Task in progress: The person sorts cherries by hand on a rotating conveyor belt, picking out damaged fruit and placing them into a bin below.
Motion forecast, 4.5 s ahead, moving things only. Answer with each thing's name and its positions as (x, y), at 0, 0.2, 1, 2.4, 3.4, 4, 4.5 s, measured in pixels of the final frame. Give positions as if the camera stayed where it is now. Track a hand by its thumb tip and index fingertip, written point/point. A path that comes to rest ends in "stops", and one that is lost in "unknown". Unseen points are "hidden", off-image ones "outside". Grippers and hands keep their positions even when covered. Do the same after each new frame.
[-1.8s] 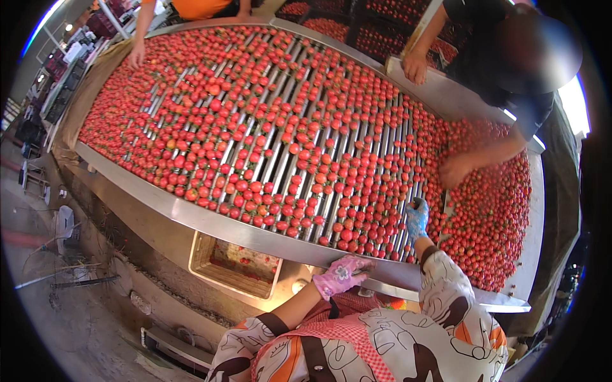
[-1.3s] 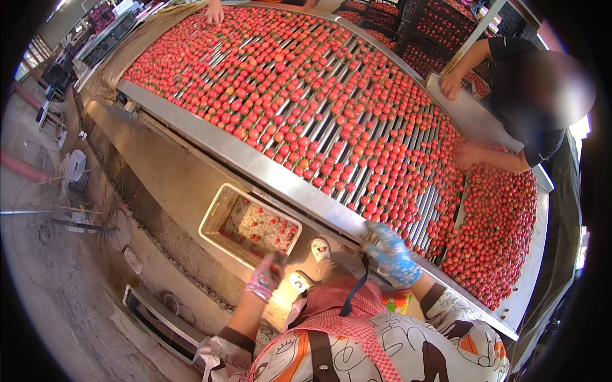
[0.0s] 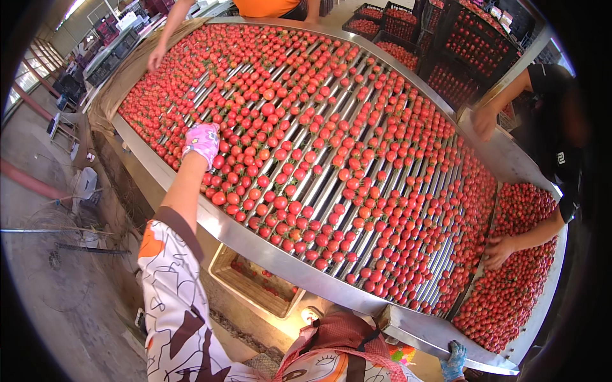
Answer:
yellowish-orange cherry tomato: (214, 128) (204, 127) (227, 274) hidden hidden hidden hidden
red cherry tomato: hidden hidden hidden hidden (424, 306) (291, 312) hidden
left hand: (215, 136)/(214, 133) (206, 130)/(206, 124) (220, 272)/(224, 266) (432, 316)/(429, 318) (426, 306)/(432, 291) (290, 306)/(290, 302) (436, 300)/(447, 288)
right hand: (444, 357)/(451, 343) (443, 356)/(453, 342) (447, 349)/(458, 334) (463, 284)/(464, 276) (454, 264)/(459, 249) (437, 305)/(440, 290) (435, 256)/(440, 239)

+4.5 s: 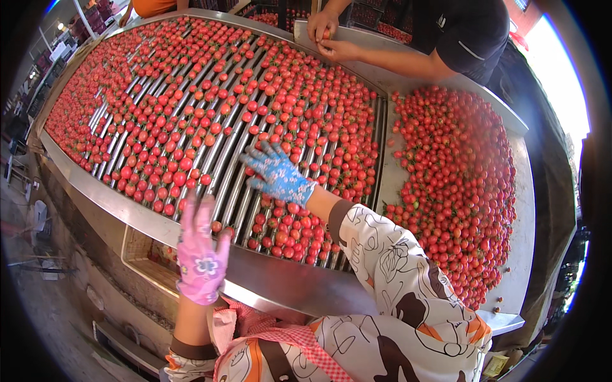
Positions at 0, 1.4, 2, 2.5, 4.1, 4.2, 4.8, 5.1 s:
left hand: (217, 226)/(201, 194) (245, 230)/(240, 208) (256, 232)/(253, 211) (273, 215)/(267, 201) (289, 244)/(289, 223) (289, 244)/(289, 223) (301, 244)/(299, 225) (305, 245)/(304, 226)
right hand: (254, 179)/(248, 152) (320, 259)/(314, 233) (350, 182)/(354, 174) (336, 179)/(341, 159) (339, 264)/(325, 246) (342, 267)/(327, 251) (360, 266)/(349, 251) (358, 256)/(345, 239)

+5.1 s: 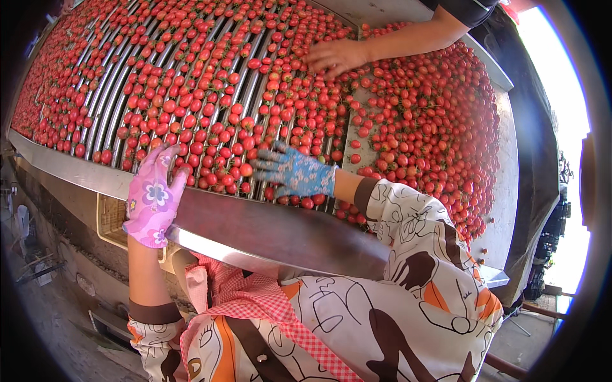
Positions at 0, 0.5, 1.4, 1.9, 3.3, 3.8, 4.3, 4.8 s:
left hand: (180, 172)/(175, 147) (189, 174)/(183, 151) (206, 177)/(200, 154) (216, 178)/(210, 157) (124, 241)/(131, 234) (236, 193)/(228, 172) (244, 196)/(237, 173) (258, 197)/(252, 177)
right hand: (275, 193)/(255, 171) (246, 137)/(248, 102) (333, 158)/(325, 147) (314, 173)/(305, 165) (276, 191)/(259, 169) (308, 82)/(312, 63) (265, 195)/(248, 164) (325, 151)/(319, 137)

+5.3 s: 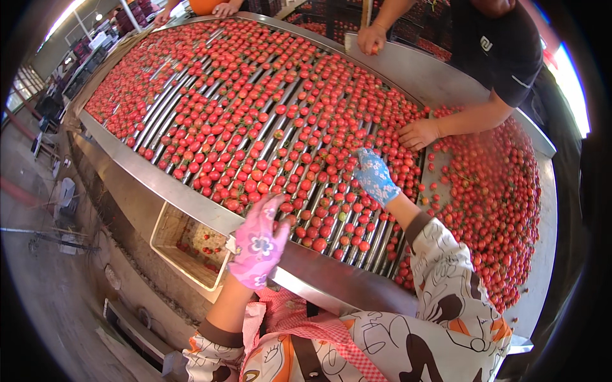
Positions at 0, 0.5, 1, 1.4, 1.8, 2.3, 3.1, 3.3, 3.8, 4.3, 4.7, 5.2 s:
red cherry tomato: hidden hidden hidden hidden hidden hidden hidden hidden (326, 105) (335, 237) (234, 264) hidden
left hand: (286, 223)/(280, 198) (242, 206)/(240, 197) (175, 245)/(153, 240) (296, 232)/(295, 209) (304, 233)/(305, 215) (306, 236)/(306, 218) (325, 237)/(324, 223) (327, 239)/(325, 227) (341, 245)/(339, 231) (313, 220)/(331, 211) (223, 249)/(226, 242) (322, 252)/(315, 229)
right hand: (358, 166)/(355, 154) (323, 160)/(327, 139) (361, 157)/(369, 138) (330, 196)/(334, 164) (299, 127)/(310, 103) (345, 219)/(342, 191) (356, 125)/(350, 112) (348, 118)/(343, 111) (333, 111)/(328, 104) (342, 249)/(325, 224) (403, 186)/(403, 170) (397, 229)/(405, 201)

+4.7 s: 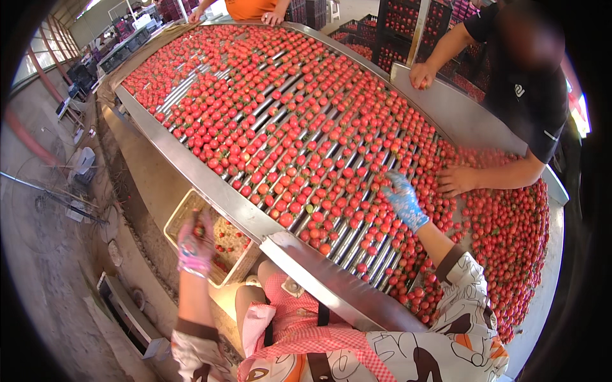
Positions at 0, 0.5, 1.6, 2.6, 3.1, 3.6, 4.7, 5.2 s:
red cherry tomato: hidden hidden hidden (397, 256) (380, 262) hidden hidden hidden
left hand: (193, 213)/(197, 209) (272, 227)/(264, 198) (298, 195)/(300, 194) (342, 270)/(349, 254) (378, 282)/(376, 254) (242, 239)/(234, 222) (464, 353)/(480, 333) (340, 260)/(341, 246)
right hand: (382, 190)/(384, 174) (374, 237)/(385, 209) (371, 260)/(368, 236) (396, 260)/(391, 254) (376, 268)/(374, 265) (390, 255)/(400, 226) (365, 227)/(366, 217) (373, 266)/(376, 240)

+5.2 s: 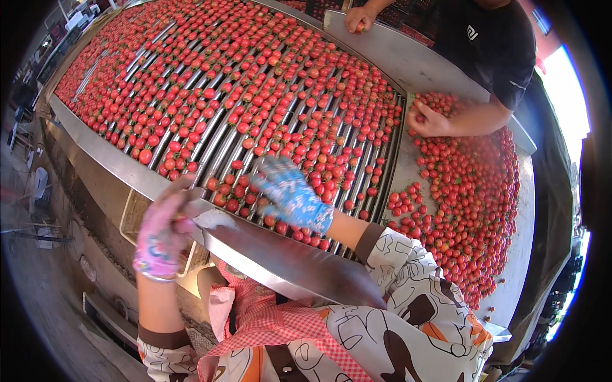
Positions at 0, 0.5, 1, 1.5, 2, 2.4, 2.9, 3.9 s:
orange-red cherry tomato: hidden hidden hidden (328, 108) (296, 167) hidden hidden hidden
left hand: (177, 193)/(187, 178) (119, 225)/(124, 221) (298, 238)/(300, 216) (307, 240)/(308, 219) (287, 168)/(292, 170) (142, 221)/(148, 211) (178, 210)/(161, 188) (338, 265)/(330, 251)
right hand: (261, 211)/(251, 174) (332, 169)/(333, 150) (337, 201)/(336, 176) (331, 126)/(327, 114) (309, 173)/(296, 156) (347, 230)/(344, 201) (311, 213)/(307, 190) (343, 230)/(341, 205)

